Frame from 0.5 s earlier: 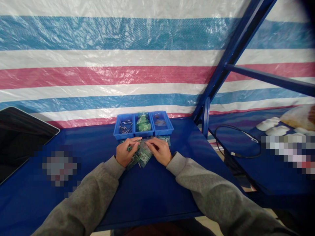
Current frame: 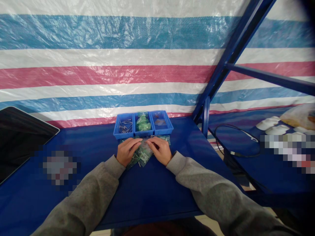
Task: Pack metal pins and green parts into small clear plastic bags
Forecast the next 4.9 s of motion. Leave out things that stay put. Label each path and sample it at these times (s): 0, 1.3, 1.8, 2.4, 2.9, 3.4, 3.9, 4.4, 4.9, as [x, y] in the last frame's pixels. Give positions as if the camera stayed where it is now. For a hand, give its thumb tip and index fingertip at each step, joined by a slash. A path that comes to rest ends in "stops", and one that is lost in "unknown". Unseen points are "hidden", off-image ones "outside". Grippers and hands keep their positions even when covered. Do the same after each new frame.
small clear bag of green parts: [145, 150] [144, 151] [145, 150] [142, 152] [140, 157] [142, 153] [145, 150] stops
left hand: [139, 145]/[142, 141] [140, 146]/[141, 145] [129, 134]/[129, 132] [131, 136]/[132, 131] [136, 141]/[139, 138] [137, 142]/[140, 139] [141, 145]/[141, 143] stops
right hand: [149, 143]/[146, 144] [148, 144]/[146, 145] [149, 144]/[146, 145] [141, 160]/[142, 157] [140, 165]/[142, 163] [145, 151]/[147, 152] [148, 143]/[147, 144] stops

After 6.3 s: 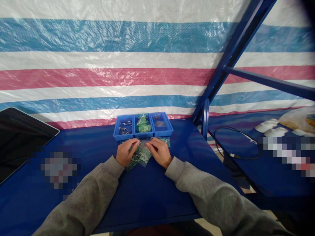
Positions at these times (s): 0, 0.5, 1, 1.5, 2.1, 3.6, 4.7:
small clear bag of green parts: [144, 152] [144, 152] [145, 152] [145, 153] [145, 152] [144, 153] [145, 146]
left hand: [138, 145]/[140, 142] [140, 147]/[140, 142] [141, 148]/[141, 143] [138, 146]/[139, 146] [140, 147]/[141, 143] [130, 139]/[130, 137] [135, 142]/[137, 139]

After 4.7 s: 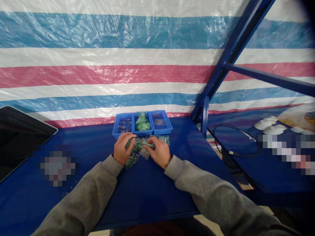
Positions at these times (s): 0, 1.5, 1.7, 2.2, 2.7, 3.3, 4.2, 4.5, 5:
left hand: [134, 140]/[136, 137] [137, 144]/[136, 142] [137, 144]/[136, 142] [137, 145]/[138, 142] [140, 149]/[141, 140] [137, 145]/[139, 144] [139, 147]/[141, 145] [137, 146]/[141, 142] [138, 145]/[138, 141]
right hand: [145, 146]/[148, 144] [153, 141]/[149, 132] [151, 144]/[144, 138] [147, 145]/[147, 148] [151, 141]/[151, 149] [148, 144]/[147, 138] [147, 145]/[146, 147] [147, 145]/[146, 145] [147, 144]/[148, 148]

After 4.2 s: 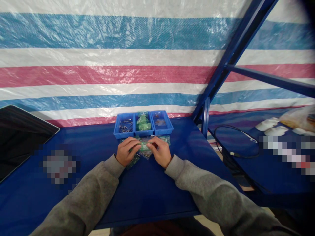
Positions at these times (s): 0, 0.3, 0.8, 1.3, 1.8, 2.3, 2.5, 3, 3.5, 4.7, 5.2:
small clear bag of green parts: [144, 146] [143, 144] [144, 143] [143, 142] [143, 142] [142, 139] [143, 142] stops
left hand: [140, 147]/[142, 144] [138, 145]/[142, 141] [139, 145]/[139, 141] [137, 143]/[138, 142] [138, 144]/[138, 144] [135, 146]/[141, 140] [140, 147]/[142, 141] [136, 143]/[137, 139] [137, 148]/[142, 141] [139, 145]/[139, 144] [136, 144]/[139, 142]
right hand: [148, 144]/[147, 146] [148, 144]/[147, 144] [148, 143]/[149, 147] [145, 146]/[149, 149] [146, 146]/[146, 144] [152, 144]/[145, 138] [150, 144]/[145, 139] [148, 144]/[147, 138] [151, 143]/[147, 142] [149, 144]/[148, 144] [147, 145]/[147, 141]

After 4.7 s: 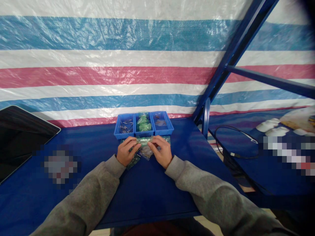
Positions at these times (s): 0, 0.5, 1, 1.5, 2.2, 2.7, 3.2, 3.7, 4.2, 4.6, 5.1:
small clear bag of green parts: [143, 142] [142, 143] [142, 145] [143, 143] [143, 143] [142, 143] [146, 125] stops
left hand: [139, 145]/[140, 144] [136, 144]/[140, 142] [137, 144]/[137, 139] [139, 146]/[142, 143] [140, 146]/[142, 143] [139, 145]/[138, 142] [135, 142]/[136, 137] [135, 142]/[138, 139] [135, 142]/[138, 140] [135, 142]/[138, 139] [140, 145]/[141, 139]
right hand: [149, 144]/[148, 144] [147, 145]/[147, 141] [147, 145]/[147, 147] [148, 145]/[147, 143] [149, 144]/[147, 144] [147, 145]/[149, 150] [154, 127]/[153, 128] [149, 128]/[145, 126] [147, 144]/[149, 143] [147, 151]/[150, 149] [150, 144]/[151, 144]

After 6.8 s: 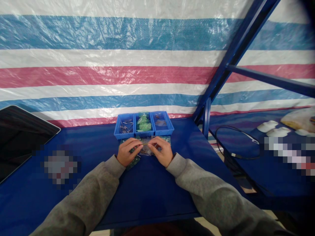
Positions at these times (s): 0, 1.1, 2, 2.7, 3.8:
small empty clear plastic bag: [146, 146] [146, 145] [145, 145] [146, 145] [153, 139]
right hand: [150, 145]/[148, 146] [150, 145]/[148, 146] [149, 145]/[147, 145] [151, 143]/[148, 143] [155, 137]/[155, 139]

